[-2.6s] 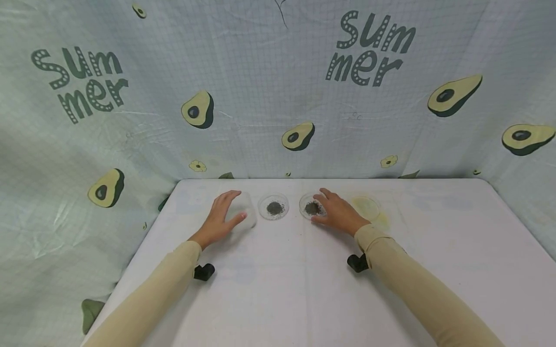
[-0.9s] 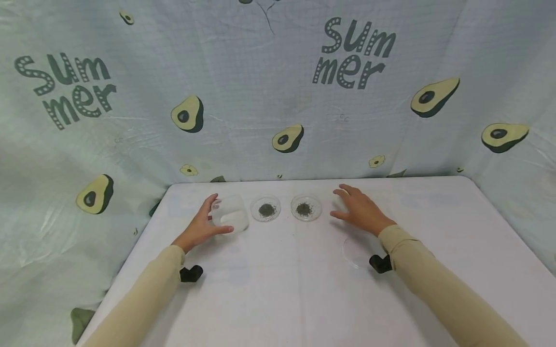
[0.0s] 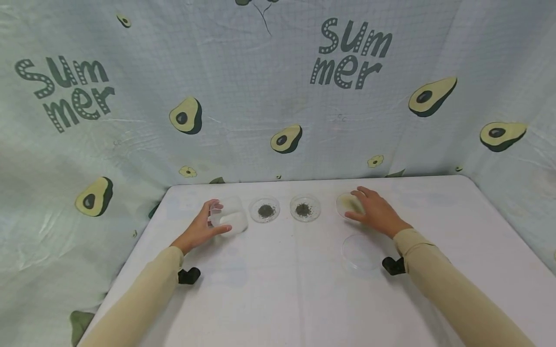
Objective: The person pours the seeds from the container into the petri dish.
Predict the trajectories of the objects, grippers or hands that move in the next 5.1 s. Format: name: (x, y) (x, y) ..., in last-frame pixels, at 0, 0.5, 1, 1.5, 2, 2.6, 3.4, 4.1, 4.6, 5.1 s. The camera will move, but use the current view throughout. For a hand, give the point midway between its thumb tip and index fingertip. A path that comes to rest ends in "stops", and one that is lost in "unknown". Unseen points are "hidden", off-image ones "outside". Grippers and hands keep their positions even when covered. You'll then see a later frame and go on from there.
clear plastic container: (228, 216) (229, 215) (231, 214) (239, 210) (246, 204) (257, 199) (278, 195) (290, 192) (299, 191) (305, 188)
left hand: (221, 213) (221, 213) (224, 209) (232, 204) (240, 200) (251, 196) (272, 191) (284, 189) (293, 188) (298, 186)

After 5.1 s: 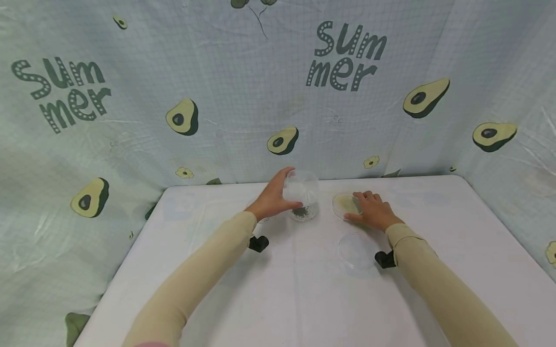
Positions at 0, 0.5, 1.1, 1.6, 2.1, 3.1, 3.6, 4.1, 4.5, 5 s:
clear plastic container: (301, 189) (310, 187) (320, 186) (330, 186) (338, 187) (346, 188) (347, 189) (343, 189) (335, 188) (314, 187)
left hand: (295, 186) (303, 183) (316, 184) (327, 186) (336, 188) (345, 186) (347, 183) (341, 185) (331, 186) (313, 188)

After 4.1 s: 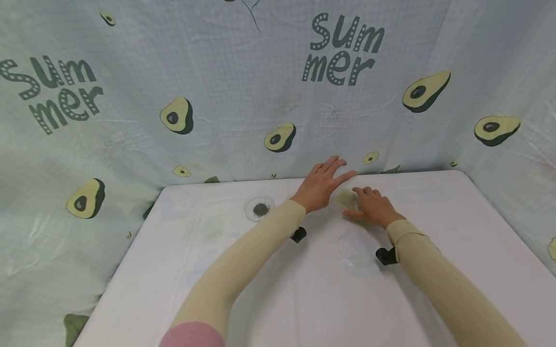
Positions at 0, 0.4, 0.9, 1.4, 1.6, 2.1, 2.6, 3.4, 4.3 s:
clear plastic container: (341, 186) (333, 185) (312, 185) (297, 186) (292, 186) (281, 189) (270, 191) (255, 193) (242, 199)
left hand: (339, 183) (329, 183) (310, 186) (297, 187) (291, 187) (279, 187) (267, 189) (249, 191) (235, 197)
right hand: (346, 201) (349, 201) (346, 203) (344, 210) (343, 211) (343, 219) (344, 226) (343, 248) (342, 240)

